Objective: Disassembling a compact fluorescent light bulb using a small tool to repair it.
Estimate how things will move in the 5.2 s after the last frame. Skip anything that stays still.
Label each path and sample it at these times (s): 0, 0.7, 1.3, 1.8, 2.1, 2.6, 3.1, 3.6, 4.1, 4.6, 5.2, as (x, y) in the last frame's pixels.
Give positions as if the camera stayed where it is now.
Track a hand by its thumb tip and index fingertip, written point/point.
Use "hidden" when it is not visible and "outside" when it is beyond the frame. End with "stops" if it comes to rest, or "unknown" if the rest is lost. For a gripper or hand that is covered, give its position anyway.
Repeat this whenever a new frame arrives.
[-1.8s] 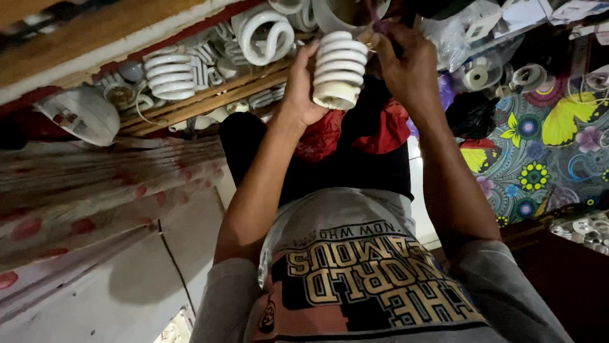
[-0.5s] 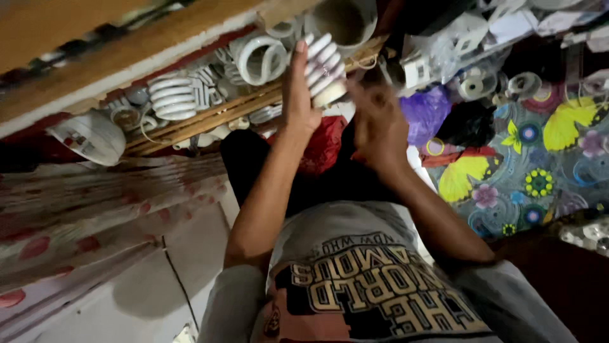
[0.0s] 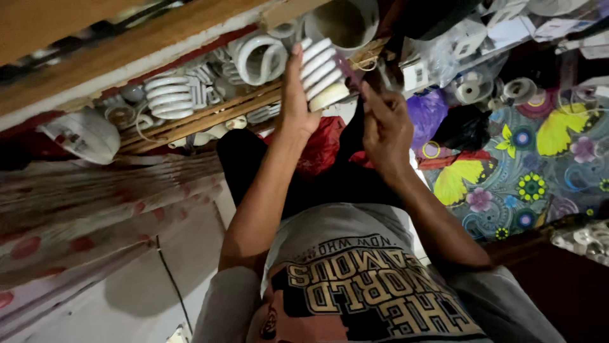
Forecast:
white spiral fluorescent bulb: (322, 73) (317, 89) (321, 97) (319, 113) (316, 116) (319, 127) (319, 112) (311, 113) (308, 120) stops
purple toothbrush: (352, 77) (334, 105) (336, 103) (344, 98) (335, 106) (331, 94) (369, 93) (334, 110) (329, 110) (326, 105) (326, 102)
left hand: (299, 51)/(318, 44) (295, 64)/(313, 58) (304, 72)/(325, 72) (298, 85)/(316, 87) (294, 89)/(314, 88) (304, 91)/(337, 114) (312, 113)/(297, 101) (290, 86)/(297, 115) (290, 93)/(298, 108) (286, 86)/(298, 105) (290, 87)/(293, 113)
right hand: (376, 111)/(365, 86) (367, 137)/(349, 111) (359, 129)/(344, 106) (365, 128)/(349, 102) (363, 139)/(350, 115) (336, 114)/(341, 119) (344, 112)/(340, 127) (342, 128)/(341, 124) (343, 126)/(337, 121) (342, 124)/(336, 113) (349, 124)/(337, 111)

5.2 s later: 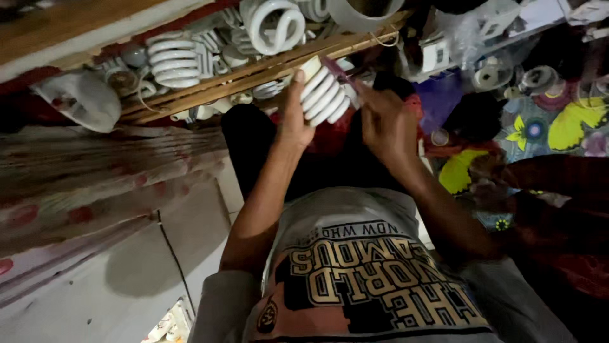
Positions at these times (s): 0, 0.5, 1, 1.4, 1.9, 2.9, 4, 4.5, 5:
purple toothbrush: (343, 76) (325, 95) (348, 79) (351, 80) (347, 82) (350, 78) (337, 103) (334, 103) (344, 89)
left hand: (304, 58)/(306, 87) (297, 51)/(303, 80) (302, 57)/(312, 70) (309, 50)/(313, 79) (312, 54)/(314, 78) (311, 55)/(309, 83) (314, 61)/(315, 84) (306, 82)/(321, 80) (305, 84)/(319, 79)
right hand: (365, 101)/(353, 87) (352, 117)/(343, 102) (369, 106)/(362, 91) (364, 101)/(358, 87) (363, 105)/(357, 90) (366, 105)/(361, 87) (353, 122)/(346, 116) (365, 129)/(347, 105) (367, 116)/(361, 98)

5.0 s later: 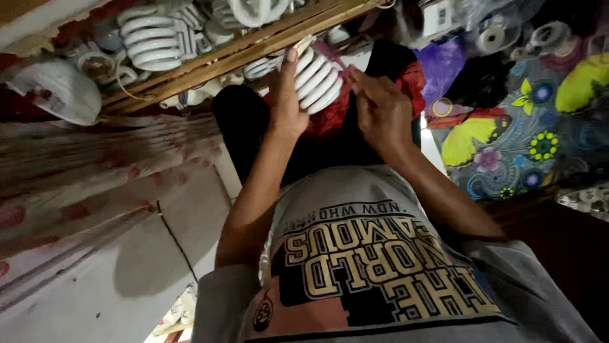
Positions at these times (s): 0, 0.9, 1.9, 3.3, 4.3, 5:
white spiral fluorescent bulb: (317, 78) (311, 80) (306, 87) (316, 82) (303, 65) (306, 64)
purple toothbrush: (336, 59) (334, 73) (350, 62) (339, 67) (346, 77) (347, 77)
left hand: (292, 56)/(309, 50) (289, 54)/(304, 49) (283, 37)/(300, 67) (320, 65)/(305, 46) (338, 80)/(282, 42) (343, 74)/(282, 36)
right hand: (363, 89)/(355, 68) (359, 99)/(348, 79) (382, 71)/(368, 65) (361, 85)/(351, 82) (357, 100)/(354, 84) (355, 97)/(352, 81)

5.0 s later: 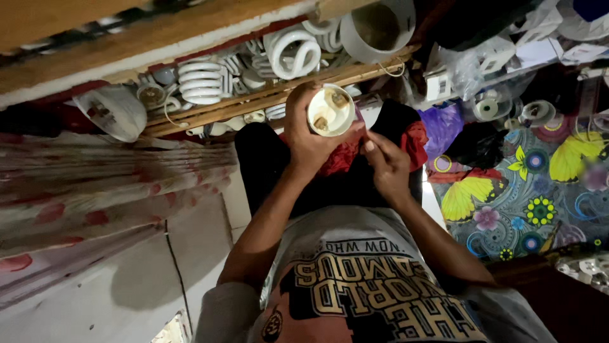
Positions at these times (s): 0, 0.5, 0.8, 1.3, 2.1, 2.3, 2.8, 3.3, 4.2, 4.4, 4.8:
white spiral fluorescent bulb: (331, 111) (330, 108) (330, 121) (331, 129) (332, 119) (329, 116) (330, 111) (328, 110) (331, 116) stops
purple toothbrush: (362, 126) (364, 117) (353, 114) (355, 112) (358, 109) (358, 106) (357, 108) (338, 133) (346, 111) (351, 113) (354, 105)
left hand: (360, 122)/(316, 89) (355, 119)/(318, 83) (322, 93)/(310, 80) (323, 101)/(328, 99) (317, 81)/(321, 101) (315, 79)/(320, 100) (313, 78)/(321, 91) (307, 88)/(324, 87) (307, 84)/(329, 95) (312, 85)/(323, 102) (322, 88)/(321, 96)
right hand: (367, 142)/(366, 129) (371, 136)/(369, 122) (369, 134)/(364, 126) (376, 125)/(368, 115) (377, 129)/(368, 115) (379, 130)/(369, 115) (375, 132)/(368, 120) (361, 149)/(349, 139) (361, 128)/(357, 123) (368, 130)/(364, 133) (370, 122)/(367, 118)

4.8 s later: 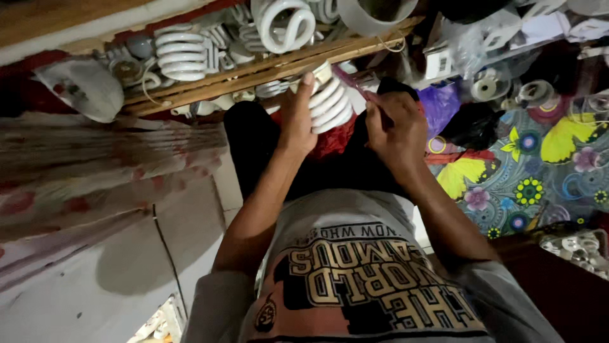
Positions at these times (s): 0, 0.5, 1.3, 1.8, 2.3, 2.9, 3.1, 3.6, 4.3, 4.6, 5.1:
white spiral fluorescent bulb: (328, 99) (331, 99) (329, 98) (329, 96) (327, 98) (331, 94) (327, 98) (329, 107) (328, 111) stops
purple toothbrush: (353, 84) (357, 93) (346, 99) (350, 95) (337, 107) (354, 82) (333, 105) (350, 105) (356, 90) (340, 104) (347, 101)
left hand: (318, 64)/(318, 73) (316, 63)/(320, 71) (319, 63)/(330, 74) (316, 58)/(325, 75) (311, 61)/(319, 82) (310, 65)/(316, 66) (309, 68)/(315, 78) (314, 76)/(325, 85) (313, 80)/(313, 98) (307, 83)/(299, 112) (306, 85)/(299, 115)
right hand: (370, 103)/(367, 98) (370, 110)/(371, 109) (362, 116)/(363, 118) (366, 113)/(366, 115) (352, 124)/(356, 118) (366, 101)/(365, 93) (353, 121)/(348, 112) (359, 121)/(357, 118) (365, 115)/(365, 111) (357, 117)/(357, 110) (360, 119)/(360, 115)

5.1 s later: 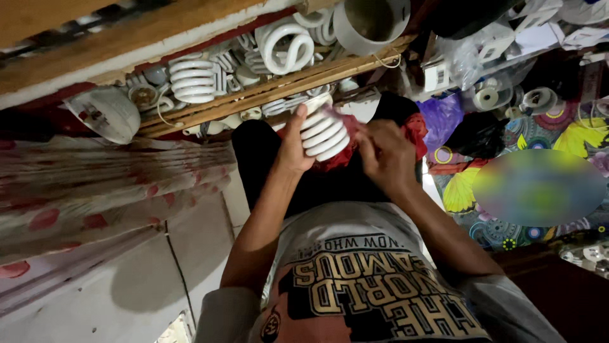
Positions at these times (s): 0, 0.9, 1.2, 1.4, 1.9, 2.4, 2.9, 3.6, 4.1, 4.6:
white spiral fluorescent bulb: (324, 129) (323, 130) (324, 126) (319, 122) (314, 108) (300, 96) (302, 94) (297, 95) (290, 95) (291, 92)
purple toothbrush: (344, 118) (342, 125) (340, 130) (341, 133) (335, 136) (330, 126) (338, 112) (325, 116) (328, 116) (337, 117)
left hand: (306, 105)/(300, 132) (311, 104)/(308, 123) (312, 107)/(306, 127) (305, 95)/(306, 108) (292, 79)/(301, 97) (271, 67)/(293, 85) (269, 66)/(300, 66) (261, 65)/(290, 73) (254, 68)/(279, 80) (254, 54)/(277, 75)
right hand: (357, 134)/(357, 130) (354, 139)/(354, 131) (349, 145)/(352, 140) (351, 147)/(353, 142) (341, 148)/(346, 147) (345, 136)/(345, 134) (357, 126)/(356, 130) (343, 133)/(342, 125) (343, 133)/(342, 127) (347, 126)/(344, 123)

